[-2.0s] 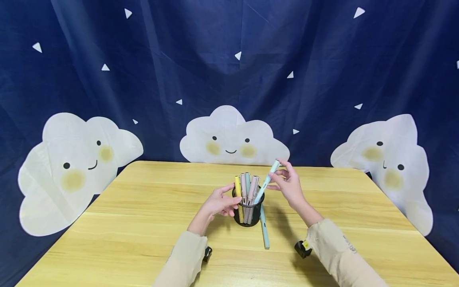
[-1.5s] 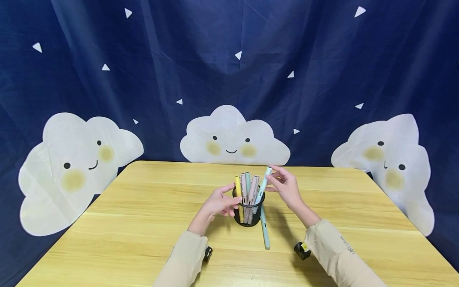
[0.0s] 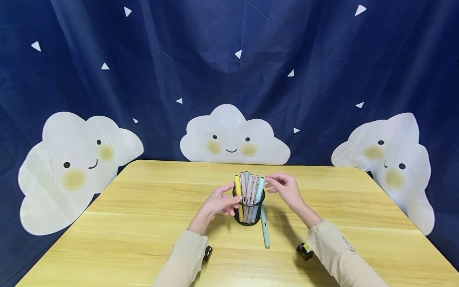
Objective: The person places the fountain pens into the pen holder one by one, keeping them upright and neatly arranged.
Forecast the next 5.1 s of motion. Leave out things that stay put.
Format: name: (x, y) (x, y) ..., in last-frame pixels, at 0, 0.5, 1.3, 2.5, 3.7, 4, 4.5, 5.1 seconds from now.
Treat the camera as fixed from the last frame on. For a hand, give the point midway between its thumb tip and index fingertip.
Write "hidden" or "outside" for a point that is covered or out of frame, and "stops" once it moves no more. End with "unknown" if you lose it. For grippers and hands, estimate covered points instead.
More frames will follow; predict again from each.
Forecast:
teal green fountain pen: (265, 226) (265, 226) (265, 226) (265, 226) (265, 225) (267, 225) (268, 224) (271, 215)
right hand: (265, 178) (268, 181) (267, 189) (265, 206) (260, 211) (260, 212) (263, 213) (268, 203)

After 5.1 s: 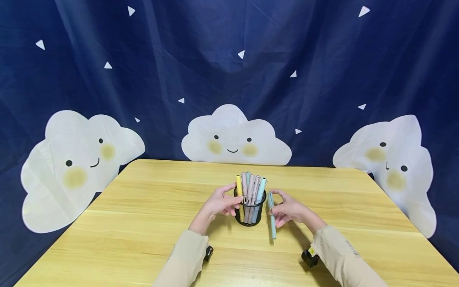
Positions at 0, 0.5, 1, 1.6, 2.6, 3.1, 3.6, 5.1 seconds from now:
teal green fountain pen: (273, 215) (275, 211) (274, 201) (275, 188) (268, 183) (265, 188) (263, 193) (258, 200)
right hand: (269, 203) (272, 198) (275, 188) (280, 175) (273, 173) (269, 179) (265, 182) (258, 184)

